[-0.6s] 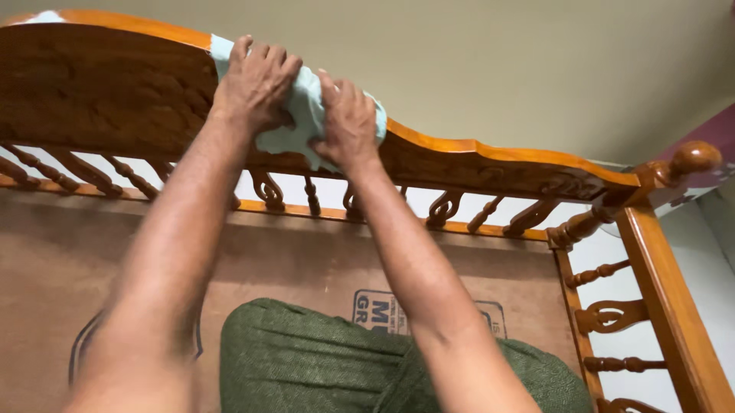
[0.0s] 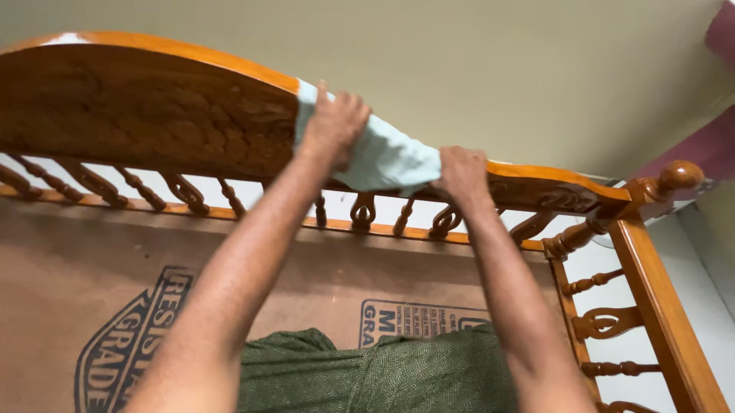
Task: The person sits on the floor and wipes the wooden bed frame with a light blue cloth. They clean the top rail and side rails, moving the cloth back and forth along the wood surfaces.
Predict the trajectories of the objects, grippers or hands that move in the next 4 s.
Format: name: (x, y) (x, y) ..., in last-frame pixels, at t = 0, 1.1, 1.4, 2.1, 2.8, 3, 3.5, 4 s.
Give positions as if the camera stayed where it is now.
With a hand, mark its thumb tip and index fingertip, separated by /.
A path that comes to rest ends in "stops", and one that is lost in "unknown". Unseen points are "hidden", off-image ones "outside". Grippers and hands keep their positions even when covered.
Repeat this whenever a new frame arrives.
light blue cloth: (377, 151) (307, 127) (384, 147) (368, 149) (421, 176) (485, 192) (494, 191) (315, 132)
left hand: (339, 151)/(360, 110) (291, 148)/(280, 92) (356, 162)/(363, 127) (347, 125)/(356, 116) (389, 180)/(395, 161) (467, 183)/(468, 170) (465, 180)/(490, 155) (276, 122)/(298, 80)
right hand: (429, 167)/(444, 160) (297, 134)/(309, 101) (374, 161)/(397, 136) (335, 150)/(365, 102) (427, 191)/(443, 164) (497, 202)/(507, 179) (474, 217)/(499, 170) (310, 166)/(323, 101)

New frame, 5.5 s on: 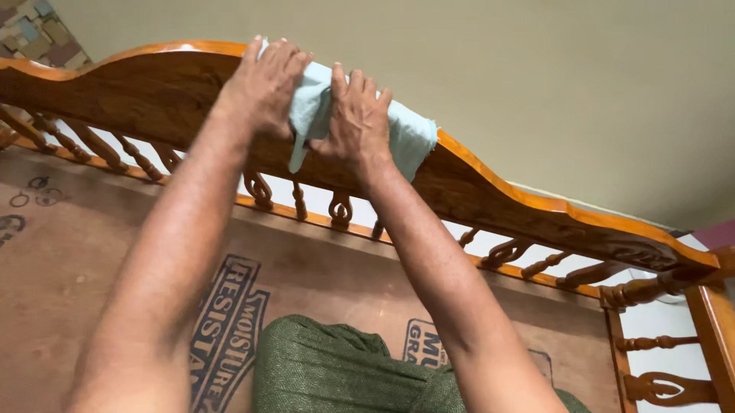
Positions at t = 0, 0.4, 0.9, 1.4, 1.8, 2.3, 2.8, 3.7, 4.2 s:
light blue cloth: (322, 110) (401, 141) (464, 187) (366, 130) (345, 126) (484, 204) (425, 155) (409, 148) (502, 204)
left hand: (291, 133)/(304, 52) (409, 141)/(394, 93) (447, 206)/(460, 158) (345, 171)/(367, 103) (337, 161)/(337, 78) (460, 192)/(498, 171) (401, 172)/(420, 121) (382, 174)/(399, 100) (477, 189)/(482, 167)
right hand: (315, 146)/(344, 68) (390, 159)/(414, 113) (454, 219)/(501, 183) (356, 187)/(377, 132) (335, 170)/(370, 101) (472, 238)/(512, 195) (395, 183)/(457, 138) (412, 181)/(449, 139) (492, 221)/(537, 204)

